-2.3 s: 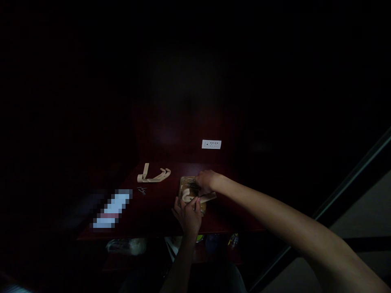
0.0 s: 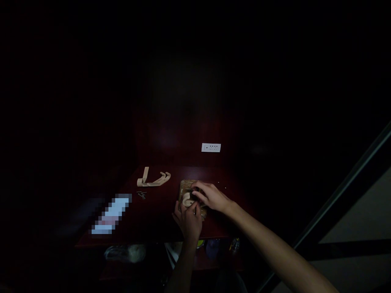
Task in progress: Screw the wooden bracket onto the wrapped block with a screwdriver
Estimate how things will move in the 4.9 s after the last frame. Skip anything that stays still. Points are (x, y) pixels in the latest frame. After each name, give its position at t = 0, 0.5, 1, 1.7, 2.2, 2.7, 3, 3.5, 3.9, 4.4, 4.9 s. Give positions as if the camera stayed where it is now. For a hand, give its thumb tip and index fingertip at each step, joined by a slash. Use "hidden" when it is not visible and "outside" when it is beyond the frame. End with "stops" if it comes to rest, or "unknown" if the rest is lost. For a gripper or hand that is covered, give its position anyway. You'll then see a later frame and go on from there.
right hand: (196, 192)/(190, 187) (200, 188)/(199, 187) (203, 195)/(201, 189) (200, 197)/(198, 191) (199, 196)/(199, 191) (198, 195)/(195, 186) (196, 195)/(199, 188) (201, 196)/(197, 190) (203, 196)/(200, 190) stops

